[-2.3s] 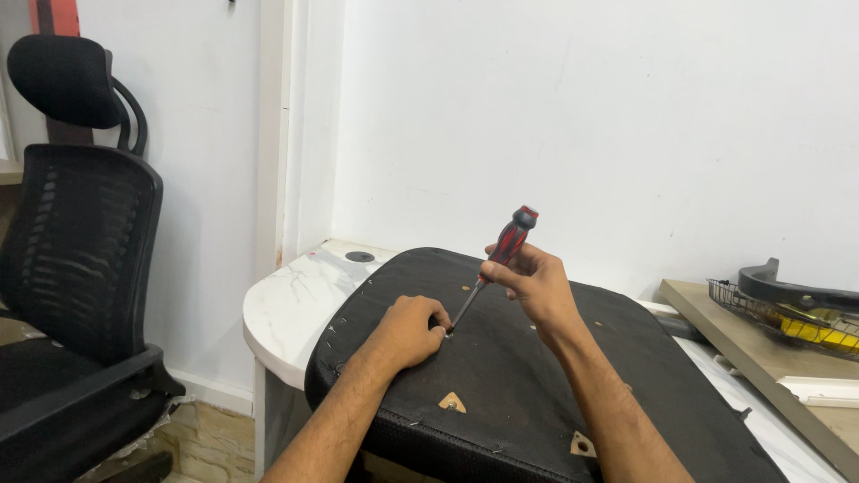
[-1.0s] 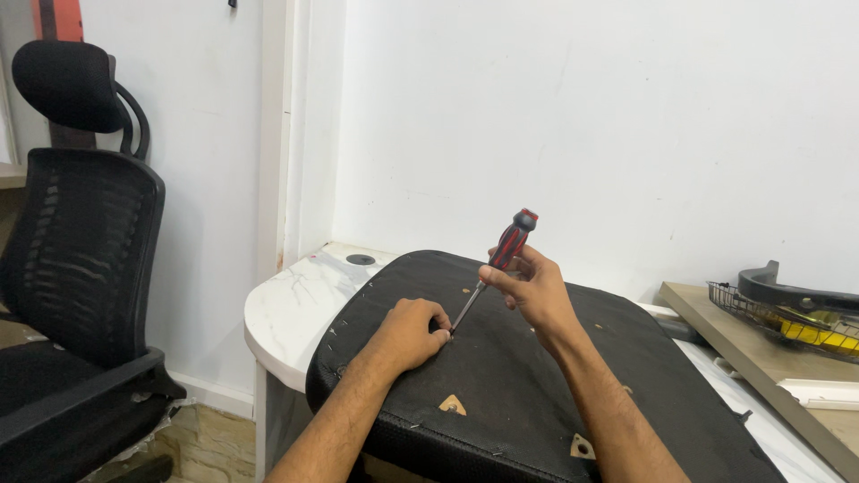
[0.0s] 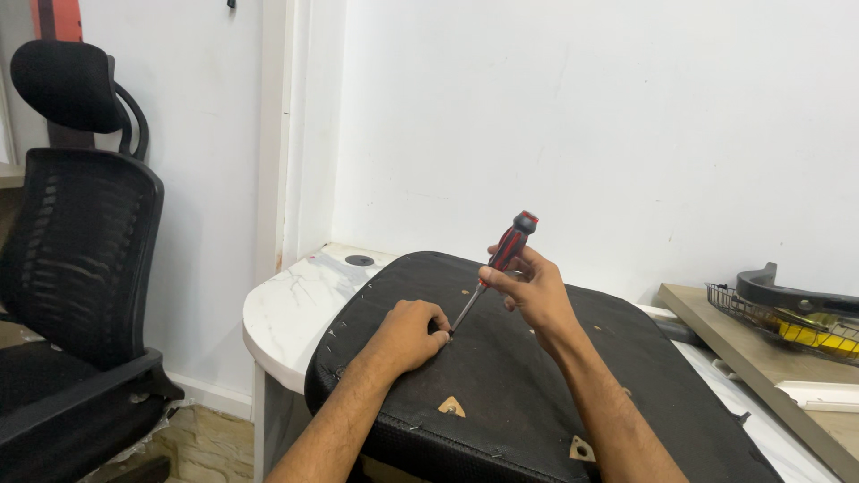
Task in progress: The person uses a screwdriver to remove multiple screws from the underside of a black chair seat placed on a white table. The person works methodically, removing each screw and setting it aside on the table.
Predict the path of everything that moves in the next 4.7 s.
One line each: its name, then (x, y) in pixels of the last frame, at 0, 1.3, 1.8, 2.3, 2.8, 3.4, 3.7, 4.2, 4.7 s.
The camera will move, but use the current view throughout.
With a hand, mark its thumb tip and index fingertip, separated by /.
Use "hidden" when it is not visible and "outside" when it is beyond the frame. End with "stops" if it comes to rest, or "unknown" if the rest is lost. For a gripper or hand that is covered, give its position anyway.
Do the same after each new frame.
left hand: (447, 338)/(445, 333) (437, 332)/(445, 332) (440, 334)/(444, 332) (441, 337)/(443, 333) (447, 339)/(444, 333) (461, 332)/(397, 303) (455, 341)/(383, 309) (453, 350)/(374, 316) (450, 349)/(423, 332)

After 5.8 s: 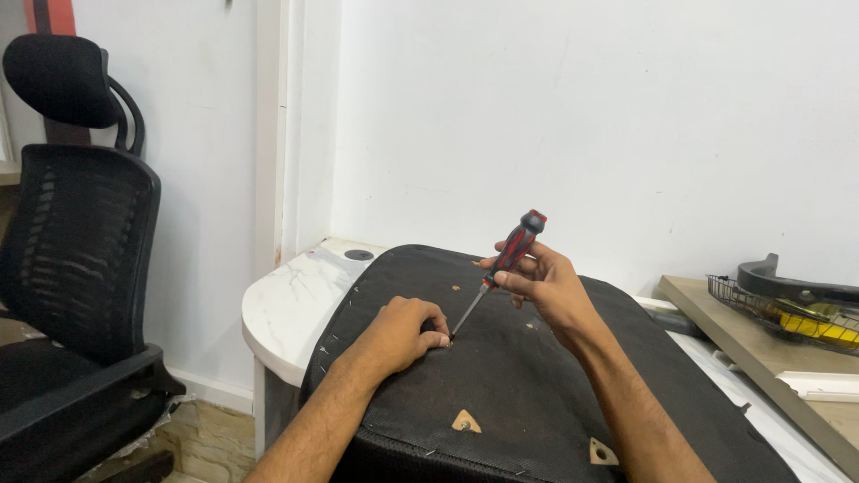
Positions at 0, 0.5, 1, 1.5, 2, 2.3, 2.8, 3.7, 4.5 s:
right hand: (496, 277)/(500, 251) (495, 279)/(500, 260) (497, 285)/(504, 258) (499, 278)/(506, 259) (502, 277)/(506, 260) (496, 283)/(503, 268) (502, 280)/(508, 257) stops

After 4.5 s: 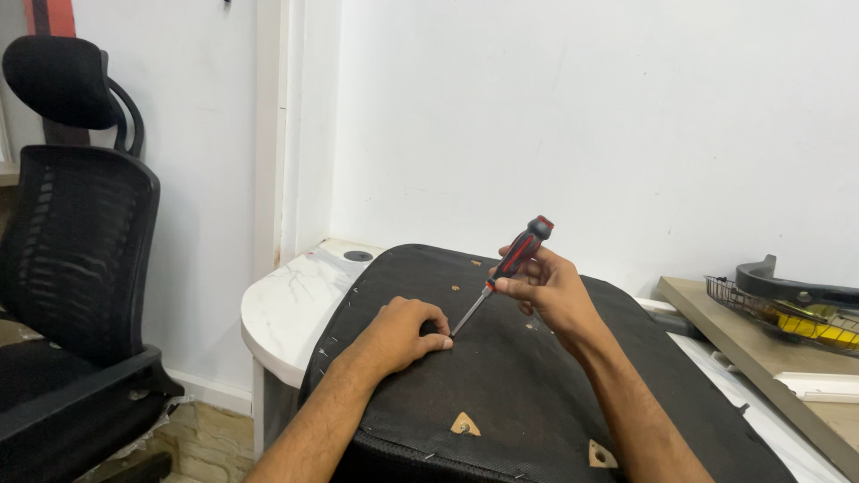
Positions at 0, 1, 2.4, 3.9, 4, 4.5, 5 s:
right hand: (496, 284)/(502, 260) (500, 284)/(503, 260) (503, 278)/(509, 255) (496, 281)/(501, 260) (500, 280)/(505, 255) (499, 277)/(505, 254) (508, 269)/(514, 256)

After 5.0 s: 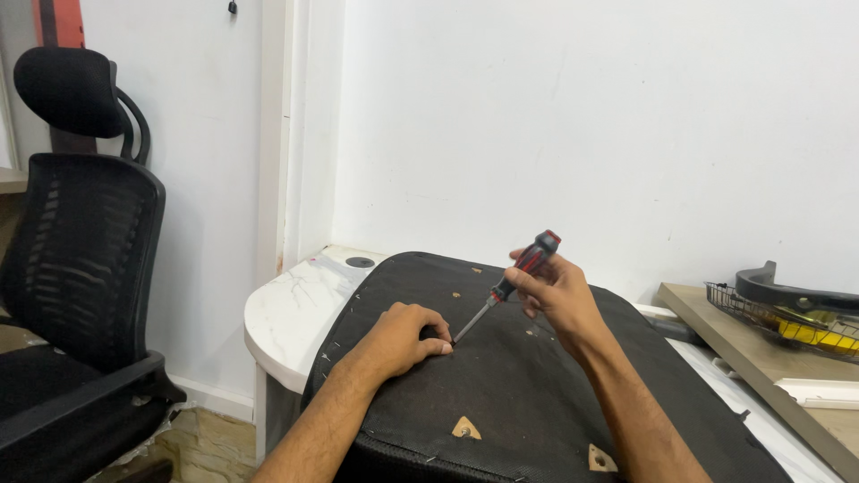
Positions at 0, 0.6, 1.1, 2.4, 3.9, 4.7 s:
right hand: (508, 275)/(514, 261) (498, 285)/(507, 269) stops

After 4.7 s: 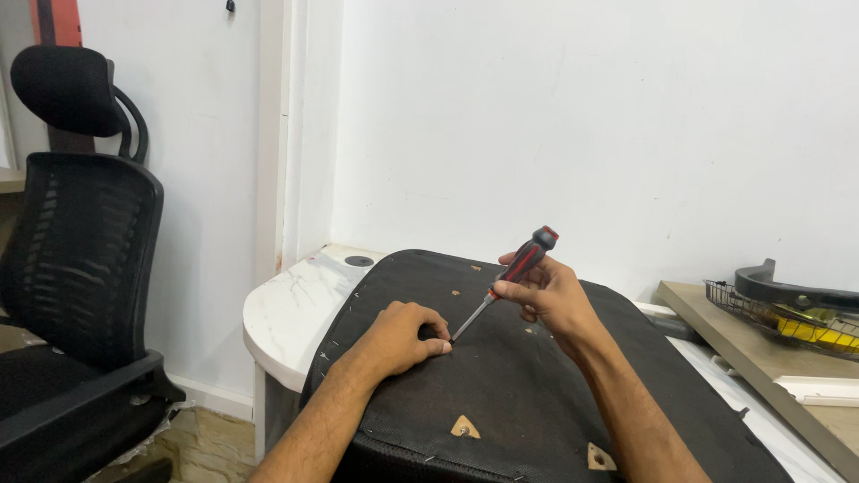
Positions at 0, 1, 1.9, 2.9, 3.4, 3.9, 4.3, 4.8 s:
red and black screwdriver: (510, 272) (510, 272) (512, 273) (515, 258) (659, 314) (680, 293) (527, 242) (491, 262)
left hand: (449, 350)/(446, 342) (446, 349)/(446, 342) (448, 349)/(446, 342) (447, 354)/(442, 349) (545, 436)/(532, 422) (511, 389)/(488, 374) (432, 341)/(435, 339) (438, 345)/(443, 342)
right hand: (502, 286)/(504, 264) (499, 287)/(501, 267) (498, 286)/(507, 260) (494, 269)/(504, 261) (638, 306)/(644, 300) (663, 293)/(667, 290) (513, 250)/(526, 251) (473, 265)/(494, 269)

